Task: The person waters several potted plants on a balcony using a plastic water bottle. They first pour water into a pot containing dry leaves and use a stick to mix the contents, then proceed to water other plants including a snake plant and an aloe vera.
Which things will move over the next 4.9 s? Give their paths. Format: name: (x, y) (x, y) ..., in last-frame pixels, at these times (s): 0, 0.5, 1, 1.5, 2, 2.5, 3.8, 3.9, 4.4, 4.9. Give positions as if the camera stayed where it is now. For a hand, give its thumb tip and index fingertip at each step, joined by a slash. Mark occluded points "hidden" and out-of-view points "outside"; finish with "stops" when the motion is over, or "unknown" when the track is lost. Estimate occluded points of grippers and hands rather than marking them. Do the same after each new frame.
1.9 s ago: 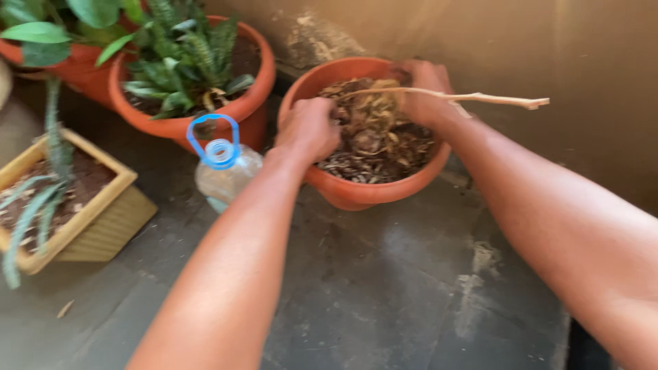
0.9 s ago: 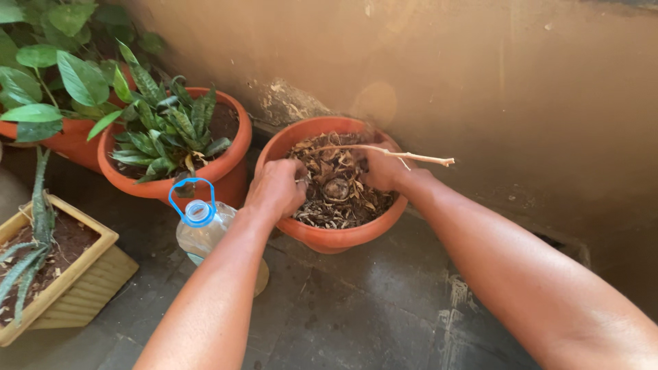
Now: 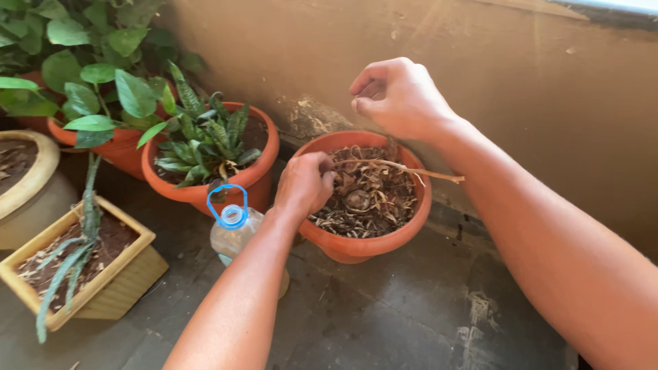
left hand: (329, 171)/(330, 165) (313, 152)/(317, 146) (314, 140)/(312, 136) (284, 114)/(280, 109) (209, 79)/(199, 67) (90, 87)/(85, 77) (18, 224)/(16, 222) (22, 223)/(19, 218) (33, 186)/(32, 176) (143, 150)/(132, 132)
right hand: (358, 106)/(357, 95) (341, 212)/(331, 195) (373, 104)/(361, 101) (316, 37)/outside outside outside (30, 196)/(44, 183) (40, 187)/(55, 174) (128, 112)/(145, 109) (183, 113)/(187, 92)

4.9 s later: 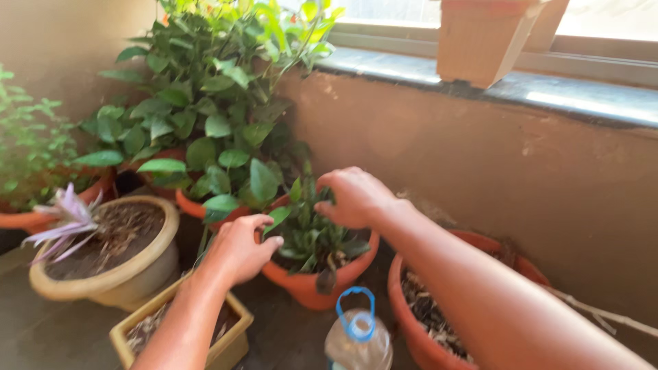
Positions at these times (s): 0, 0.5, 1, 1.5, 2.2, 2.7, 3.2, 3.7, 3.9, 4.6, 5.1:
clear plastic water bottle with blue label and handle: (358, 349) (358, 349) (358, 349) (358, 349) (358, 349) (358, 349) (358, 349) (358, 349) (358, 349) (344, 334) (337, 350)
left hand: (280, 241)/(268, 220) (302, 227)/(295, 212) (308, 220)/(310, 210) (307, 201)/(297, 206) (293, 228)/(294, 225) (294, 230)/(282, 230) (291, 226)/(286, 213) (284, 230)/(278, 219) (282, 233)/(275, 222) (364, 332)/(355, 319) (357, 363)/(334, 322)
right hand: (320, 212)/(322, 191) (326, 193)/(324, 183) (347, 196)/(347, 191) (337, 189)/(340, 184) (357, 223)/(356, 215) (359, 232)/(364, 226) (354, 239)/(358, 232) (348, 282)/(346, 263) (348, 314)/(349, 308) (331, 291)/(335, 298) (329, 278)/(337, 286)

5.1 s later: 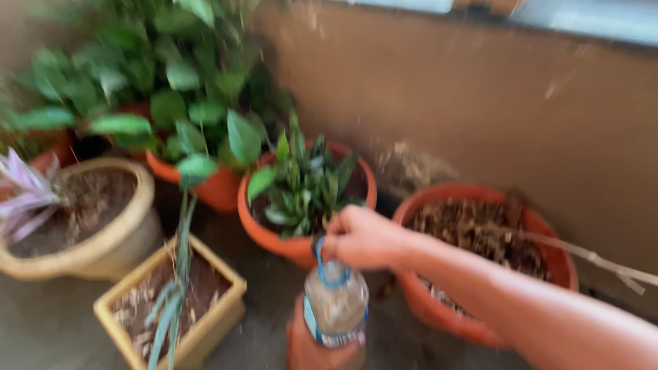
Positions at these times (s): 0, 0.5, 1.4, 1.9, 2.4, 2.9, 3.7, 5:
clear plastic water bottle with blue label and handle: (335, 319) (270, 293) (211, 264) (202, 270) (191, 257) (189, 235) (205, 255) (182, 202)
left hand: (358, 338)/(332, 295) (279, 304)/(274, 258) (219, 237)/(241, 238) (221, 244)/(243, 242) (218, 222)/(241, 222) (199, 218)/(226, 212) (215, 243)/(223, 229) (205, 181)/(211, 186)
right hand: (326, 252)/(335, 259) (280, 157)/(280, 175) (295, 175)/(291, 179) (305, 179)/(305, 178) (302, 186)/(304, 186) (325, 172)/(326, 171) (297, 141)/(299, 150) (296, 133)/(290, 143)

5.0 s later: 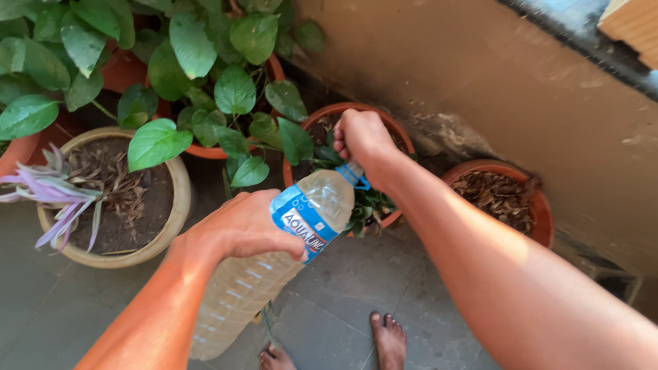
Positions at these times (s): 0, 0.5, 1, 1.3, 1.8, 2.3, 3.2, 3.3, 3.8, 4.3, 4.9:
clear plastic water bottle with blue label and handle: (269, 259) (267, 257) (284, 237) (292, 241) (282, 260) (245, 290) (263, 250) (263, 235) (276, 234) (274, 235) (273, 218)
left hand: (305, 257)/(289, 233) (303, 251)/(284, 226) (304, 247)/(279, 209) (323, 245)/(289, 213) (303, 252)/(302, 225) (276, 270)/(271, 252) (278, 262)/(275, 240) (275, 247)/(267, 224) (283, 249)/(284, 219) (279, 257)/(281, 222) (270, 241)/(274, 216)
right hand: (345, 123)/(340, 137) (344, 137)/(343, 139) (344, 133)/(339, 141) (336, 116)/(334, 129) (316, 126)/(315, 134) (304, 133)/(311, 140) (317, 136)/(325, 145) (318, 138)/(327, 146) (361, 111)/(368, 115) (363, 100)/(358, 116) (336, 126)/(330, 136)

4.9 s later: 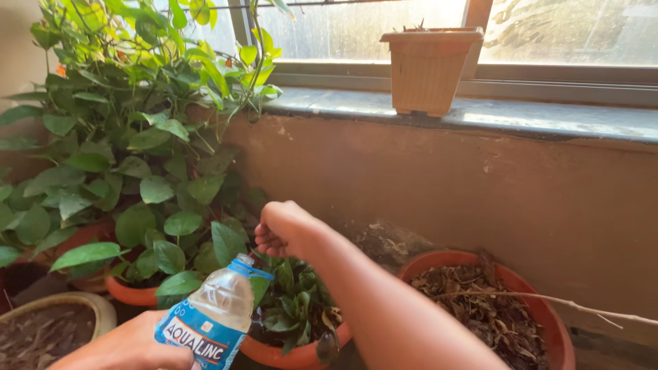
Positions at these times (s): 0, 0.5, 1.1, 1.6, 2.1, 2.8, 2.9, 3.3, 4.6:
clear plastic water bottle with blue label and handle: (204, 331) (189, 317) (188, 315) (183, 315) (178, 313) (165, 341) (160, 340) (160, 343) outside
left hand: (193, 358)/(207, 335) (192, 323)/(201, 300) (197, 325)/(205, 312) (184, 325)/(195, 311) (176, 339)/(197, 304) (149, 369)/(160, 332) (150, 368)/(161, 333) (154, 369)/(164, 337) outside/(197, 365)
right hand: (264, 222)/(260, 232) (264, 230)/(257, 233) (268, 236)/(266, 240) (262, 241)/(264, 244) (279, 191)/(280, 190) (270, 197)/(268, 216) (270, 193)/(269, 210) (269, 201)/(271, 213) (272, 260)/(265, 263)

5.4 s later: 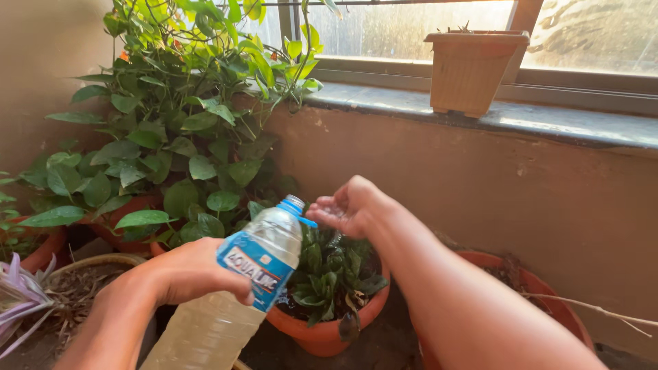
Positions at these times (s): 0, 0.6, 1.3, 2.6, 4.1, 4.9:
clear plastic water bottle with blue label and handle: (228, 303) (209, 321) (224, 320) outside outside outside
left hand: (247, 295)/(248, 282) (220, 332)/(225, 305) (245, 320)/(241, 310) outside outside outside
right hand: (337, 195)/(320, 202) (333, 188)/(329, 198) (303, 233)/(290, 236) (206, 324)/(200, 338) (189, 355)/(188, 365) (202, 323)/(201, 337)

